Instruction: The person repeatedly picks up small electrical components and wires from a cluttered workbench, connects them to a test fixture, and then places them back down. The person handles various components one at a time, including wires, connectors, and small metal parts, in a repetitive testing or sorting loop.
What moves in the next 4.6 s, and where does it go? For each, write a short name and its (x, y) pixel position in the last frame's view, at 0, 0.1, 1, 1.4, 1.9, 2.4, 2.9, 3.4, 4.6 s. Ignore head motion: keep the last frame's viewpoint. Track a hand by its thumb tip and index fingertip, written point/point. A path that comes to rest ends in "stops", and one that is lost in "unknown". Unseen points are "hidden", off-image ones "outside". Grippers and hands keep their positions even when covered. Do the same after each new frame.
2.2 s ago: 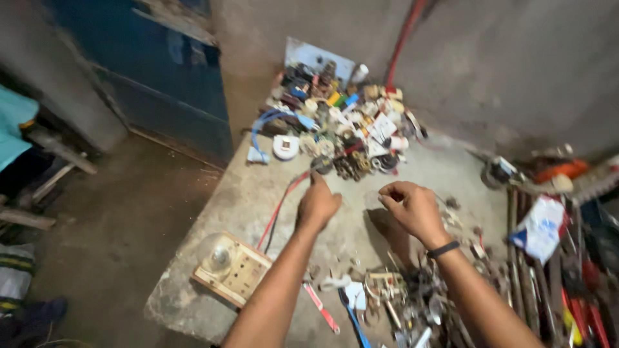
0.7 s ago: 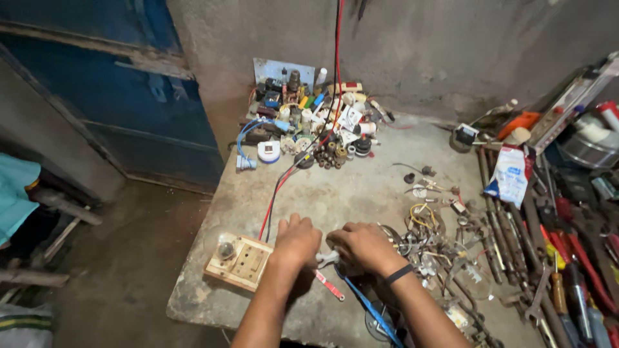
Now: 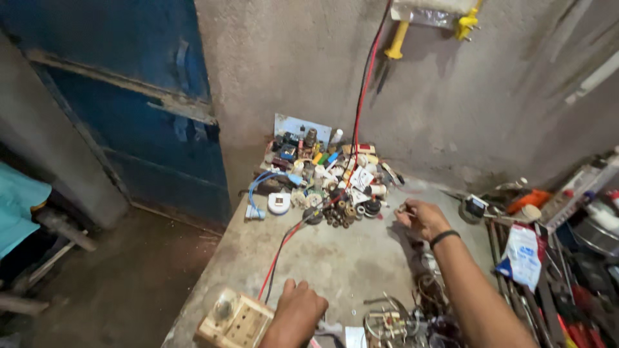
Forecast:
white plastic piece: (330, 331) (330, 331) (348, 298) (348, 293) (347, 288) (346, 290) (360, 272) (378, 278) (388, 168)
small metal component: (402, 208) (399, 191) (389, 181) (375, 173) (385, 168) (391, 173) hidden hidden hidden
left hand: (312, 313)/(315, 315) (311, 314)/(315, 313) (341, 292)/(339, 282) (340, 286)/(337, 277) (339, 281)/(335, 273) (339, 277)/(335, 271) (352, 263)/(349, 263) (360, 277)/(361, 266) (344, 265)/(346, 258)
right hand: (407, 201)/(404, 204) (404, 185)/(401, 188) (389, 176)/(389, 180) (374, 168)/(376, 173) (388, 161)/(387, 162) (397, 161)/(393, 162) (387, 239)/(380, 234) (385, 285)/(382, 274) (395, 168)/(394, 161)

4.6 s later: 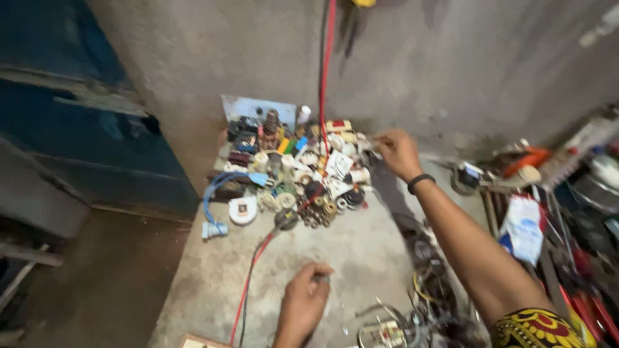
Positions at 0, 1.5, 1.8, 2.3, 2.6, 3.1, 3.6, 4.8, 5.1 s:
dark curved metal strip: (370, 309) (357, 274) (372, 302) (371, 327) (363, 326) (348, 286) (379, 310) (360, 296) (359, 296)
shiny curved metal strip: hidden outside outside hidden hidden hidden outside (351, 339) (360, 334)
left hand: (326, 283)/(328, 273) (336, 304)/(331, 302) (346, 322)/(343, 317) outside/(362, 320) (357, 342)/(369, 338) (344, 311)/(351, 299) (374, 336)/(388, 339) (359, 323)/(364, 326) (359, 322)/(363, 326)
right hand: (378, 147)/(376, 138) outside (432, 347)/(433, 339) outside/(394, 342) (423, 344)/(425, 329) (485, 327)/(486, 313) outside outside/(472, 334) (480, 347)/(475, 335)

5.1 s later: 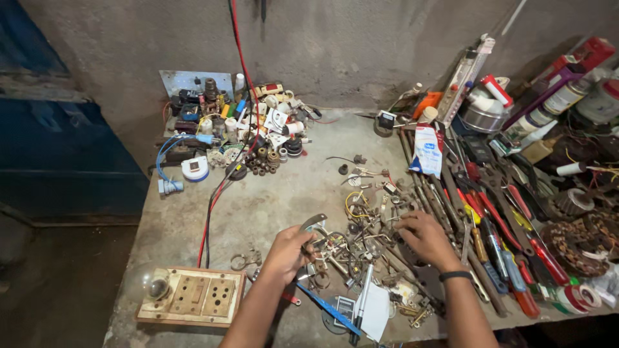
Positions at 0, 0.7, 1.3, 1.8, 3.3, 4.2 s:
dark curved metal strip: (311, 221) (283, 195) (266, 182) (265, 175) hidden hidden
shiny curved metal strip: (313, 242) (279, 204) hidden hidden (260, 191) (260, 191)
left hand: (311, 232)/(315, 235) (276, 201)/(275, 196) (263, 186)/(254, 171) (258, 186)/(249, 173) (248, 179)/(253, 175) (239, 177)/(247, 177)
right hand: (404, 231)/(400, 224) (391, 210)/(383, 201) (392, 193)/(389, 187) (287, 168)/(289, 163) (275, 177)/(267, 171) (281, 176)/(276, 166)

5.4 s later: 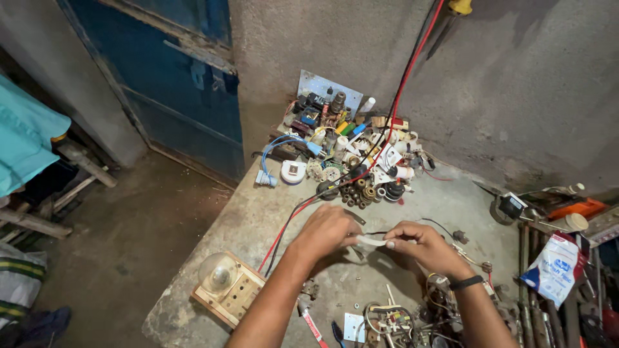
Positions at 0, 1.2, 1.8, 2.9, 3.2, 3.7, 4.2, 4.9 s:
shiny curved metal strip: (371, 241) (375, 216) (344, 225) (358, 234) (366, 228) (367, 215) (370, 213) (342, 225)
left hand: (355, 244)/(355, 236) (360, 226)/(362, 224) (317, 213)/(318, 203) (339, 245)/(339, 234) (349, 233)/(338, 209) (345, 218)/(341, 222) (341, 220)/(341, 221) (327, 224)/(323, 222)
right hand: (390, 246)/(385, 241) (391, 213)/(391, 202) (364, 205)/(361, 192) (372, 245)/(371, 241) (376, 242)/(374, 234) (369, 228)/(373, 208) (380, 216)/(382, 209) (360, 225)/(363, 222)

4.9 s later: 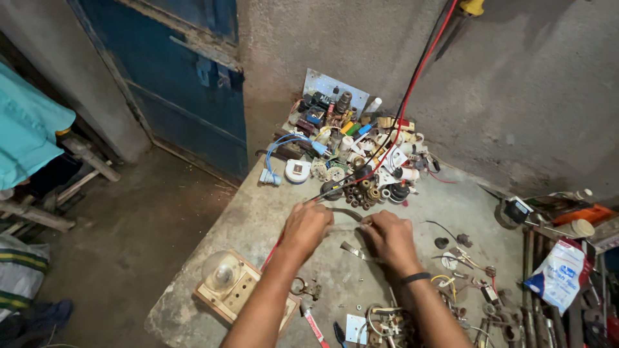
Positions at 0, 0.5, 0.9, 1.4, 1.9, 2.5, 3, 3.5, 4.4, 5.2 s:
shiny curved metal strip: (345, 226) (355, 228) (371, 239) (372, 225) (361, 218) (338, 227) (338, 229) (349, 215) stops
shiny bent metal strip: (356, 251) (356, 251) (356, 251) (356, 251) (356, 251) (356, 251) (356, 251) (356, 251) (360, 246) (363, 238)
left hand: (330, 225)/(327, 223) (326, 210)/(330, 206) (325, 210)/(325, 201) (362, 229)/(361, 225) (333, 218)/(333, 219) (312, 224)/(314, 225) (313, 220)/(318, 219) (325, 200)/(327, 201) (340, 230)/(344, 223) (353, 233)/(349, 227)
right hand: (364, 226)/(367, 223) (356, 231)/(364, 222) (393, 240)/(390, 234) (387, 232)/(387, 225) (378, 228)/(375, 217) (359, 232)/(360, 228) (358, 237)/(365, 237) (369, 211)/(372, 209) (375, 249)/(374, 238) (375, 238)/(374, 231)

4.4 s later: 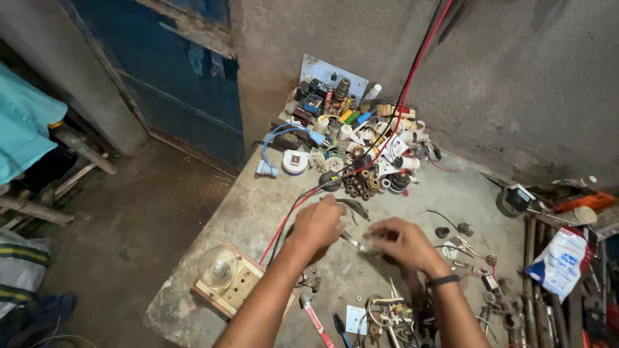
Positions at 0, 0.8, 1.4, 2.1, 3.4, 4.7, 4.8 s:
shiny bent metal strip: (357, 243) (361, 227) (347, 230) (346, 213) (347, 210) (354, 216) (354, 216)
left hand: (338, 222)/(342, 215) (351, 226)/(348, 219) (331, 228)/(336, 228) (332, 218)/(323, 205) (333, 216)/(326, 211) (382, 326)/(390, 301) (380, 323)/(387, 298)
right hand: (374, 241)/(373, 230) (374, 231)/(373, 223) (355, 235)/(356, 227) (359, 226)/(365, 224) (356, 222)/(362, 218) (421, 341)/(426, 320) (426, 342)/(433, 327)

